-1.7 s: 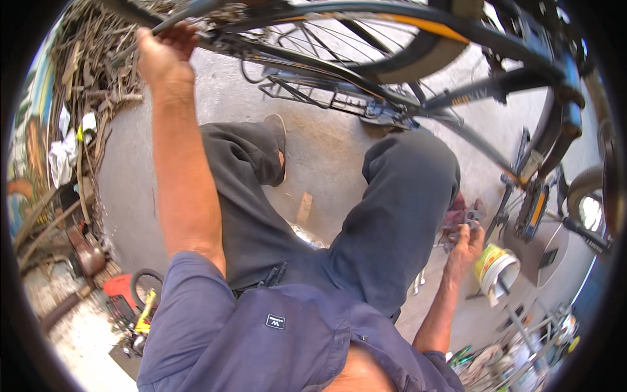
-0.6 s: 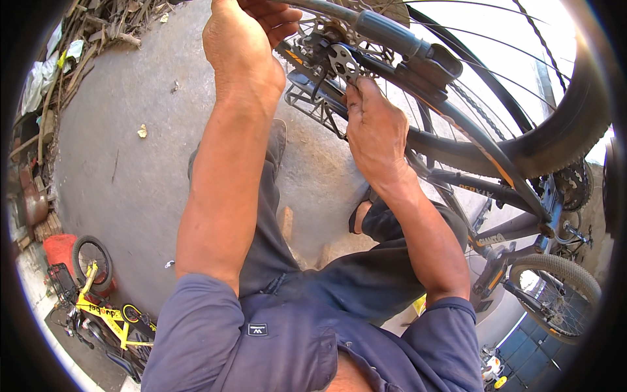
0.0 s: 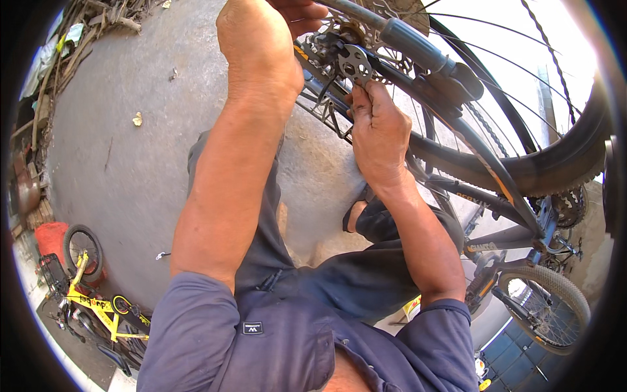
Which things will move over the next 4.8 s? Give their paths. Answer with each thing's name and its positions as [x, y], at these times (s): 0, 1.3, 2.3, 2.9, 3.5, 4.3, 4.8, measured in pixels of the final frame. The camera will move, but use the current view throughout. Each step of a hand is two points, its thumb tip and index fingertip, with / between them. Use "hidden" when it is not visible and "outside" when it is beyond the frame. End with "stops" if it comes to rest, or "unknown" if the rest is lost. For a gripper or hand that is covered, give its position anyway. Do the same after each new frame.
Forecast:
flat silver multi-hole wrench: [362, 85] [353, 80] [351, 82] [360, 88] [365, 83] [352, 84] [352, 109]
left hand: outside outside outside outside outside outside outside/[301, 8]
right hand: [354, 93]/[357, 87] [347, 83]/[350, 81] [341, 83]/[348, 86] [346, 88]/[344, 98] [350, 90]/[358, 97] [338, 89]/[343, 97] [356, 94]/[327, 109]

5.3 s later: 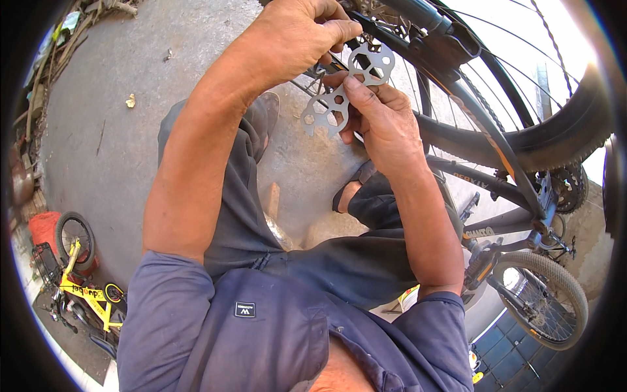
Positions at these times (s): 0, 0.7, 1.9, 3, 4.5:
flat silver multi-hole wrench: [348, 89] [352, 89] [361, 62] [337, 74] [353, 64]
left hand: [352, 30]/[347, 45] [362, 57]/[355, 61] [311, 1]/[295, 17] outside/[299, 9] [356, 34]/[345, 45]
right hand: [347, 79]/[326, 84] [345, 81]/[326, 89] [350, 79]/[359, 81] [334, 93]/[346, 104] [348, 75]/[340, 79]

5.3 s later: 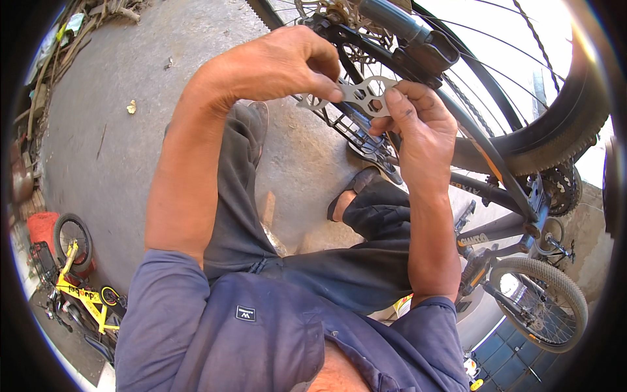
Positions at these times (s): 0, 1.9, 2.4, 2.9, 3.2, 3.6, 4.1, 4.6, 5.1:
flat silver multi-hole wrench: [345, 93] [360, 73] [353, 70] [352, 69] [350, 69] [350, 68] [346, 67] stops
left hand: [330, 94]/[326, 80] [305, 13]/[292, 21] [304, 12]/[291, 21] outside/[290, 7] outside outside outside outside outside
right hand: [388, 92]/[386, 89] [357, 84]/[363, 76] [348, 80]/[352, 78] [342, 79]/[348, 78] [338, 75]/[338, 77] [339, 73]/[337, 74] [352, 52]/[328, 78] [354, 44]/[321, 86] [356, 43]/[333, 89]

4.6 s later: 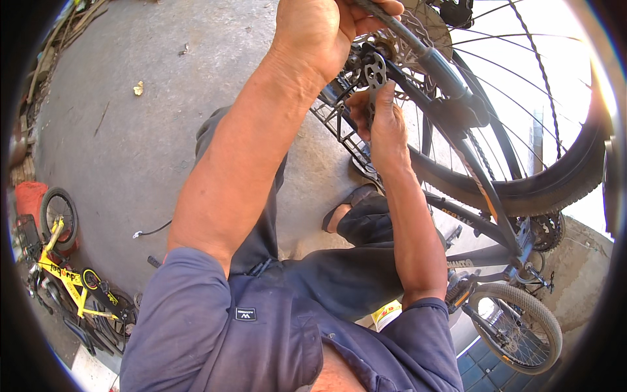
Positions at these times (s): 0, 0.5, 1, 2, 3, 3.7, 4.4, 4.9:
flat silver multi-hole wrench: [375, 93] [378, 91] [380, 91] [397, 106] [384, 100] [376, 96] [385, 96] [381, 97]
right hand: [392, 77]/[348, 106] [394, 76]/[359, 113] [367, 93]/[361, 111] [402, 111]/[384, 109] [378, 105]/[370, 96] [372, 101]/[363, 99] [384, 99]/[376, 106] [375, 99]/[367, 111]

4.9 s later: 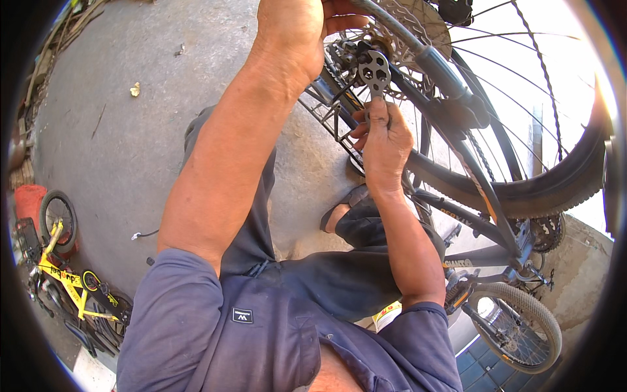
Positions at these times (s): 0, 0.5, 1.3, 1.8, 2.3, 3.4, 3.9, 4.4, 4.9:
flat silver multi-hole wrench: [377, 96] [372, 99] [382, 93] [380, 102] [363, 99] [375, 98] [391, 92] [387, 98] [372, 100]
right hand: [371, 98]/[363, 110] [367, 101]/[355, 112] [380, 100]/[376, 111] [374, 110]/[368, 120] [352, 105]/[346, 109] [365, 105]/[365, 114] [386, 104]/[396, 103] [384, 112]/[388, 111] [360, 108]/[358, 114]

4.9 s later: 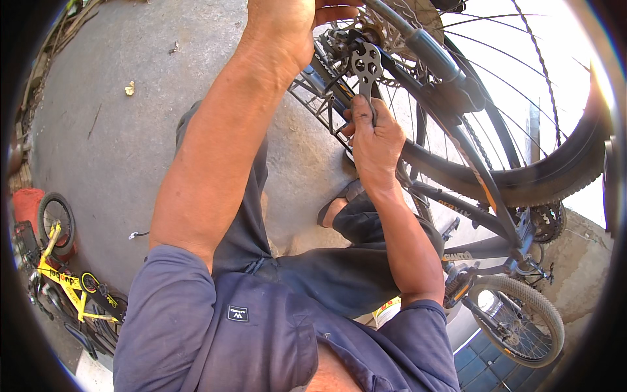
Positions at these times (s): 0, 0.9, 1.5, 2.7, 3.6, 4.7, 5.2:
flat silver multi-hole wrench: [365, 90] [360, 91] [373, 92] [352, 86] [379, 88] [359, 90] [376, 87]
right hand: [354, 98]/[353, 105] [345, 93]/[345, 99] [361, 102]/[366, 113] [337, 88]/[335, 91] [369, 99]/[373, 105] [344, 91]/[346, 98] [367, 97]/[374, 103]

